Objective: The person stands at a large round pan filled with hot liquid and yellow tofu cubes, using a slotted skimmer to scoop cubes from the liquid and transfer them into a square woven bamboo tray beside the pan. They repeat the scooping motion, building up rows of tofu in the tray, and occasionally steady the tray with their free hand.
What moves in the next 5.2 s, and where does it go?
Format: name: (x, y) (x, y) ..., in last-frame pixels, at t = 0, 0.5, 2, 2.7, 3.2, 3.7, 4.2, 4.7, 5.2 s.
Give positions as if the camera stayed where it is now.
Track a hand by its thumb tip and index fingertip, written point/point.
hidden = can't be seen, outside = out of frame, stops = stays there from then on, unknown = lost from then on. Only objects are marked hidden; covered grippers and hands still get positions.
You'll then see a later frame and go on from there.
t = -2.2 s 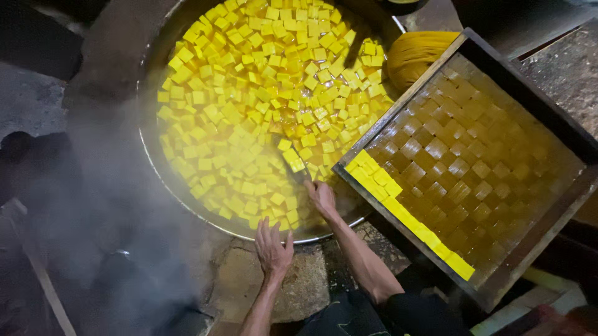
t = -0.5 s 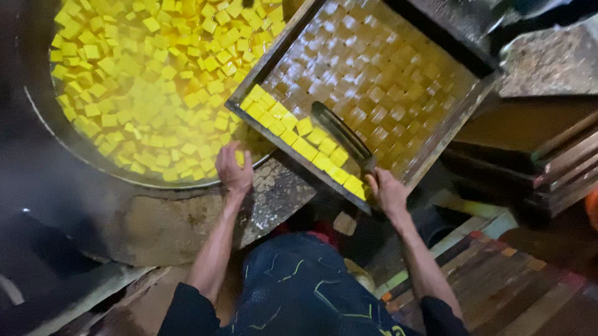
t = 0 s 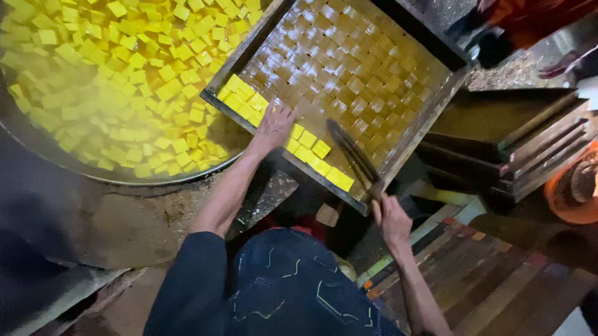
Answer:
black slotted skimmer: (356, 161) (350, 123) (186, 113) (190, 112) (197, 112) (186, 107) (159, 79) (300, 141) (372, 178)
scoop of yellow tofu cubes: hidden hidden (169, 98) (185, 108) (183, 96) (171, 91) (138, 57) (290, 125) (339, 170)
left hand: (290, 121)/(299, 107) (324, 144)/(321, 130) (190, 167)/(175, 159) (190, 169)/(175, 161) (190, 171)/(176, 164) (188, 171)/(175, 164) (186, 170)/(174, 164) (182, 179)/(172, 171) (253, 162)/(249, 152)
right hand: (373, 203)/(379, 198) (359, 178)/(367, 172) (197, 130)/(210, 129) (215, 145)/(224, 148) (199, 123)/(212, 127) (190, 117)/(203, 124) (175, 106)/(183, 115) (333, 186)/(335, 180) (390, 217)/(399, 214)

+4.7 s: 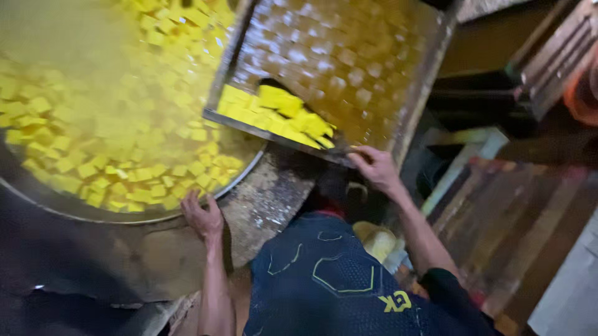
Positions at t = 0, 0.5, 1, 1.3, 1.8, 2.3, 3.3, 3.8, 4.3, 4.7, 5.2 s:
black slotted skimmer: (308, 123) (389, 138) (415, 128) (409, 130) (213, 125) (171, 122) (172, 126) (149, 118) (192, 128) (170, 112) (181, 127)
scoop of yellow tofu cubes: (294, 111) (353, 140) (361, 145) (360, 143) (365, 133) stops
scoop of yellow tofu cubes: hidden hidden hidden hidden hidden hidden (157, 112) (130, 106) (188, 121) (158, 97) (171, 117)
left hand: (209, 194)/(197, 189) (270, 158)/(263, 150) (380, 146)/(379, 133) (359, 144)/(347, 125) (213, 172)/(187, 166) (224, 179)/(200, 174) (227, 181)/(203, 176) stops
right hand: (353, 157)/(354, 151) (417, 170)/(426, 164) (430, 175)/(434, 172) (423, 178)/(423, 176) (250, 146)/(258, 156) (185, 135)/(200, 146) (186, 138)/(196, 145) (180, 139)/(191, 142) (212, 145)/(224, 151) (189, 133)/(199, 142) (196, 141)/(210, 141)

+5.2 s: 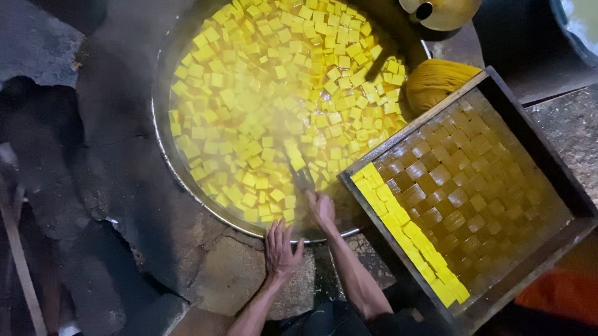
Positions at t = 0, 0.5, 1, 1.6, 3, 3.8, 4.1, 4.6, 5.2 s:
black slotted skimmer: (299, 168) (295, 134) (394, 179) (413, 192) (282, 142) (355, 168) (445, 297) outside (454, 246)
scoop of yellow tofu cubes: (294, 154) (290, 108) (391, 167) (387, 189) stops
yellow tofu cube: hidden hidden hidden hidden hidden (357, 126) (468, 269) outside hidden
left hand: (302, 241)/(290, 224) (298, 238)/(287, 223) (299, 230)/(290, 216) (361, 175)/(362, 157) (291, 232)/(277, 216) (273, 240)/(267, 224) (287, 229)/(281, 215) (384, 278)/(393, 257) (306, 226)/(295, 210)
right hand: (305, 189)/(311, 193) (307, 173)/(305, 180) (414, 228)/(411, 226) (423, 239)/(431, 235) (284, 160)/(291, 166) (359, 230)/(360, 222) outside outside (430, 313)/(427, 303)

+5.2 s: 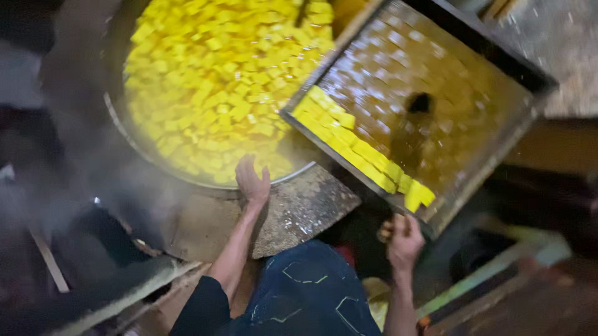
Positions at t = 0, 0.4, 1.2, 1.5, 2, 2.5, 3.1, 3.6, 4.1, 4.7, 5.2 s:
black slotted skimmer: (409, 149) (274, 136) (257, 124) (264, 124) (242, 78) (361, 107) (366, 96) (395, 112) (268, 86) (240, 116) (255, 104)
scoop of yellow tofu cubes: hidden hidden (243, 106) (251, 100) (225, 50) (357, 99) (341, 95) (344, 96) (333, 93) stops
left hand: (267, 166)/(251, 152) (268, 180)/(253, 167) (271, 186)/(257, 174) (269, 183)/(255, 172) (261, 178)/(248, 167) (319, 165)/(306, 151) (342, 127)/(332, 113) (360, 110)/(342, 76) (287, 153)/(272, 140) (269, 176)/(250, 168) (269, 186)/(253, 177)
right hand: (400, 218)/(398, 212) (292, 155)/(301, 163) (276, 148)/(282, 153) (273, 135)/(279, 142) (270, 118)/(270, 121) (388, 138)/(392, 145) (383, 133)/(391, 128) (410, 154)/(414, 152) (305, 135)/(305, 141) (245, 125)/(255, 134) (284, 136)/(286, 143)

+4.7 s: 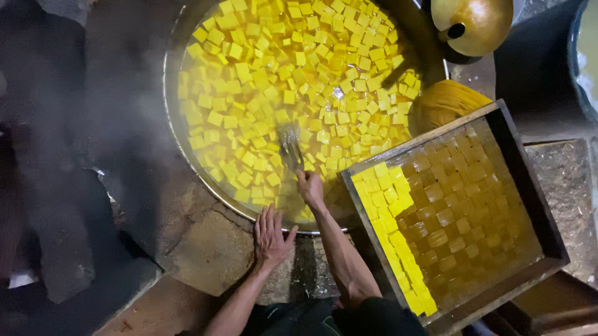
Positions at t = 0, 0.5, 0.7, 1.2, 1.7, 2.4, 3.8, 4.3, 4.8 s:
black slotted skimmer: (292, 151) (316, 153) (387, 189) (424, 200) (418, 175) (289, 166) (289, 175) (298, 161) (300, 171)
yellow tofu cube: hidden (313, 122) (385, 158) hidden hidden hidden hidden hidden hidden
scoop of yellow tofu cubes: hidden hidden hidden hidden hidden hidden (289, 166) (294, 165) (301, 164)
left hand: (295, 228)/(279, 209) (287, 232)/(274, 215) (287, 229)/(276, 211) (376, 183)/(380, 165) (357, 188)/(374, 170) (276, 218)/(261, 198) (271, 223)/(260, 205) stops
right hand: (294, 165)/(296, 175) (331, 200)/(326, 203) (397, 242)/(392, 243) (429, 245)/(436, 248) (407, 229)/(398, 232) (295, 182)/(300, 190) (295, 197)/(294, 206) (294, 158)/(299, 163) (305, 206)/(302, 207)

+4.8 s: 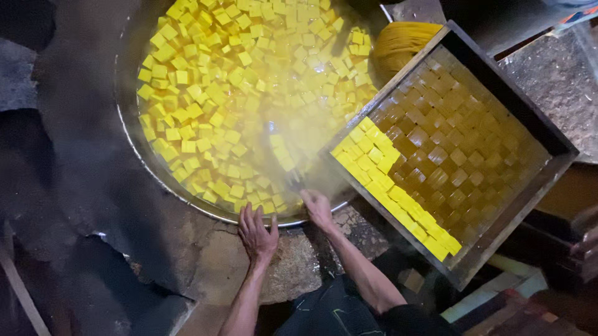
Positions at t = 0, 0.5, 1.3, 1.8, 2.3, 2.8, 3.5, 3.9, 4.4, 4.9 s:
black slotted skimmer: (285, 159) (299, 167) (283, 123) (413, 186) (422, 186) (448, 185) (294, 165) (284, 154) (280, 151) (290, 152)
scoop of yellow tofu cubes: (282, 152) (293, 153) (278, 103) (413, 175) (413, 188) stops
scoop of yellow tofu cubes: hidden hidden hidden hidden hidden hidden hidden (265, 129) (268, 131) (284, 139)
left hand: (275, 217)/(259, 207) (273, 219)/(257, 207) (266, 215)/(252, 202) (325, 219)/(315, 205) (370, 201)/(366, 185) (403, 176)/(411, 158) (279, 208)/(262, 197) (293, 208)/(276, 194) (297, 214)/(281, 202) (297, 215)/(282, 203)
right hand: (301, 189)/(300, 192) (301, 185)/(310, 190) (298, 163)/(296, 163) (443, 227)/(445, 221) (444, 229)/(450, 224) (458, 231)/(462, 225) (320, 188)/(322, 197) (291, 166)/(299, 170) (300, 181)/(302, 188) (298, 169)/(304, 172)

